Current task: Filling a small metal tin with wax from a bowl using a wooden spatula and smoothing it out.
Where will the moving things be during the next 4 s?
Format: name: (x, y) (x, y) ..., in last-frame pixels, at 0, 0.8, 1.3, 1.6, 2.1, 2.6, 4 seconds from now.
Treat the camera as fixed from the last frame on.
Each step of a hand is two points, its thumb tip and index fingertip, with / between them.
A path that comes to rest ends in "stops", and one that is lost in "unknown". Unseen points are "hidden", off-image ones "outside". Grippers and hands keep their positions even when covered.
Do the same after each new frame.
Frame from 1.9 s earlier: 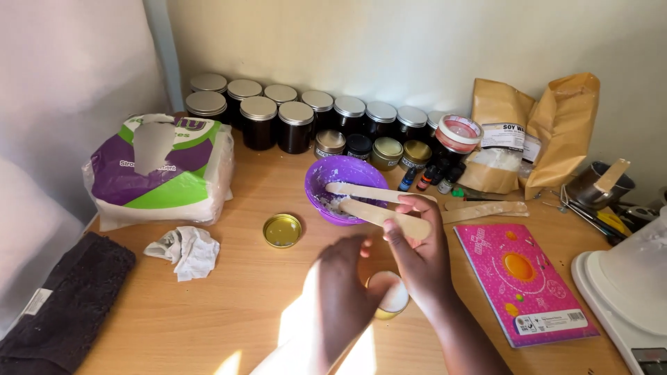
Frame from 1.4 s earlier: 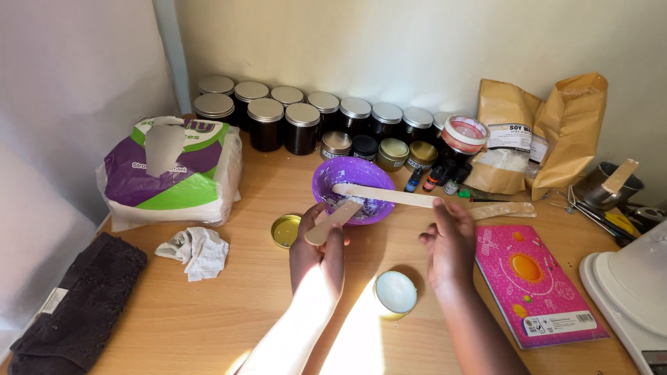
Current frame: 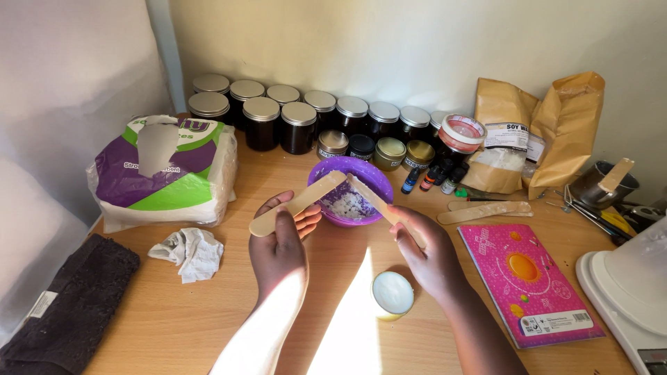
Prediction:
wooden spatula with a broken tip: (298, 203) (371, 231) (472, 216) (461, 224) (480, 239) (472, 241) (483, 242)
left hand: (283, 211)/(293, 196) (369, 259)/(371, 222) (390, 333)/(393, 265) (399, 329)/(390, 271) (392, 313)/(393, 267) (389, 325)/(395, 273) (395, 333)/(398, 265)
right hand: (399, 229)/(389, 206) (390, 241)/(405, 205) (479, 208)/(489, 201) (488, 205)/(480, 191) (503, 215)/(513, 197) (519, 211)/(509, 197) (534, 213)/(527, 205)

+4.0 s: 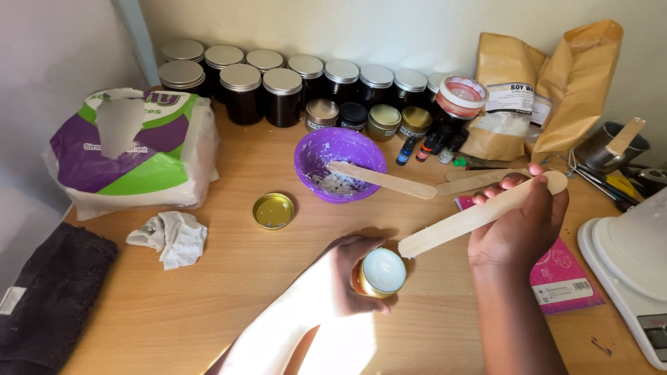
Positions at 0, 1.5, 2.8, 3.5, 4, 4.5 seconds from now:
wooden spatula with a broken tip: (483, 215) (462, 228) (430, 237) (473, 224) (461, 226) (451, 230)
left hand: (389, 312)/(392, 242) (386, 307)/(390, 261) (381, 308)/(393, 262) (381, 306)/(388, 268) (381, 305)/(391, 261) (384, 308)/(394, 264)
right hand: (539, 181)/(532, 172) (521, 190)/(510, 186) (466, 203)/(462, 200) (532, 188)/(520, 187) (513, 191)/(503, 191) (501, 194)/(492, 193)

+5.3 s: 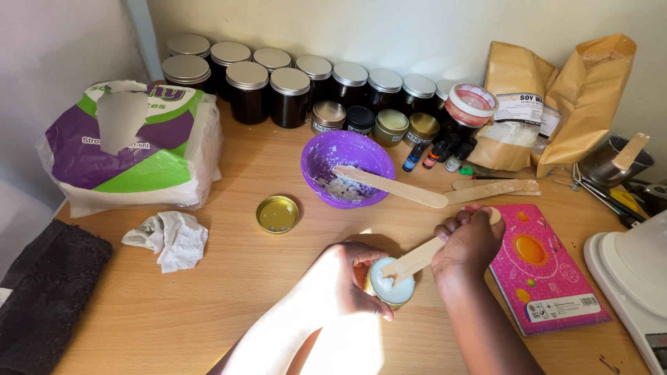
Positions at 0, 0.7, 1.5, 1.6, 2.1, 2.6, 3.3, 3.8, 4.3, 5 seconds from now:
wooden spatula with a broken tip: (440, 246) (458, 242) (481, 237) (478, 238) (464, 242) (450, 248) (484, 237) (492, 239) (474, 241) (439, 252)
left hand: (392, 319)/(400, 271) (389, 318)/(401, 273) (392, 315)/(393, 282) (394, 317)/(398, 280) (394, 316)/(396, 279) (394, 318)/(399, 279) (392, 314)/(387, 262) (393, 312)/(391, 273) (393, 312)/(383, 285) (394, 323)/(387, 270)
right hand: (480, 214)/(477, 211) (504, 211)/(504, 207) (539, 200)/(525, 195) (535, 201)/(522, 197) (511, 210)/(505, 203) (495, 216)/(489, 210) (546, 204)/(536, 202) (554, 199)/(542, 196) (522, 202)/(514, 198) (466, 220)/(467, 213)

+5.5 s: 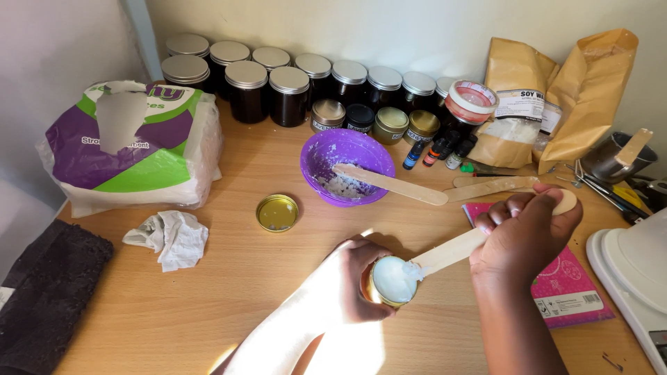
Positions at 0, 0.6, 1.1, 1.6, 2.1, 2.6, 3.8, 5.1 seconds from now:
wooden spatula with a broken tip: (490, 234) (478, 235) (459, 239) (464, 239) (489, 234) (483, 234) (474, 236) (495, 232)
left hand: (391, 315)/(393, 263) (391, 322)/(390, 274) (392, 323)/(398, 279) (391, 316)/(390, 261) (396, 320)/(390, 259) (390, 315)/(395, 272) (397, 323)/(386, 265) (398, 318)/(387, 269)
right hand: (553, 196)/(540, 193) (537, 196)/(521, 194) (504, 200)/(495, 201) (503, 212)/(506, 207) (549, 195)/(537, 195) (547, 196)/(531, 197) (529, 196)/(520, 200) (562, 189)/(545, 191)

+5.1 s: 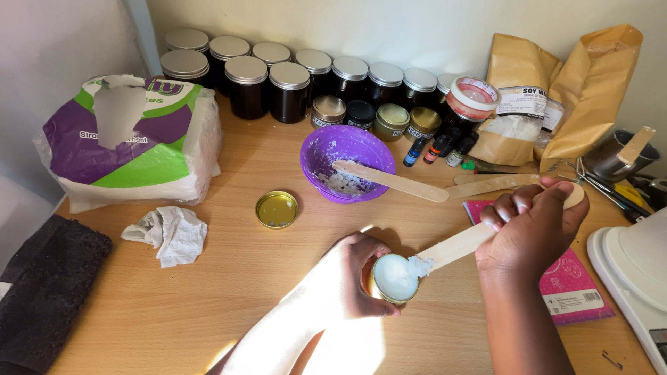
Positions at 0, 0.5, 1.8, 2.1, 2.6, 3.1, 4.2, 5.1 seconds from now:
wooden spatula with a broken tip: (496, 229) (494, 229) (471, 234) (496, 232) (497, 233) (478, 237) (470, 243) (351, 121)
left hand: (398, 315)/(386, 267) (398, 315)/(388, 263) (390, 317)/(395, 245) (397, 320)/(393, 246) (399, 315)/(388, 261) (400, 313)/(388, 266) (404, 326)/(388, 244) (354, 140)/(358, 146)
right hand: (564, 186)/(547, 188) (556, 184)/(540, 186) (516, 203)/(513, 201) (554, 196)/(543, 191) (550, 193)/(541, 188) (524, 196)/(515, 193) (511, 213)/(523, 213) (341, 127)/(325, 98)

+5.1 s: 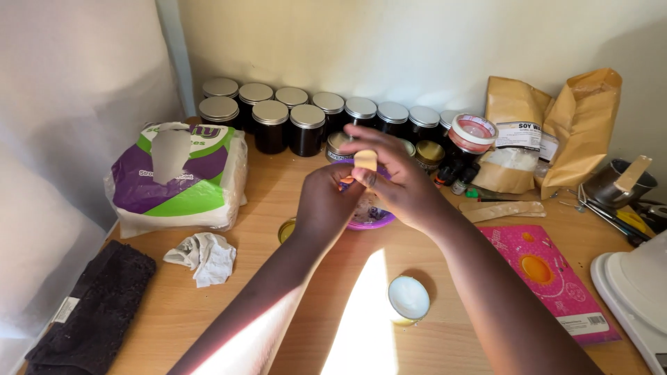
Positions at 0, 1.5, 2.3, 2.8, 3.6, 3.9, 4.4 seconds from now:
wooden spatula with a broken tip: (365, 164) (324, 160) (358, 183) (501, 218) (483, 249) stops
left hand: (366, 177)/(369, 181) (325, 167)/(327, 164) (344, 189)/(360, 175) (408, 285)/(387, 246) (419, 341)/(400, 272) (412, 333)/(409, 285) (413, 334)/(410, 286)
right hand: (356, 169)/(342, 145) (417, 202)/(405, 195) (444, 192)/(487, 170) (522, 201)/(520, 196) (500, 224)/(503, 203) (546, 217)/(529, 205) (533, 219)/(527, 204)

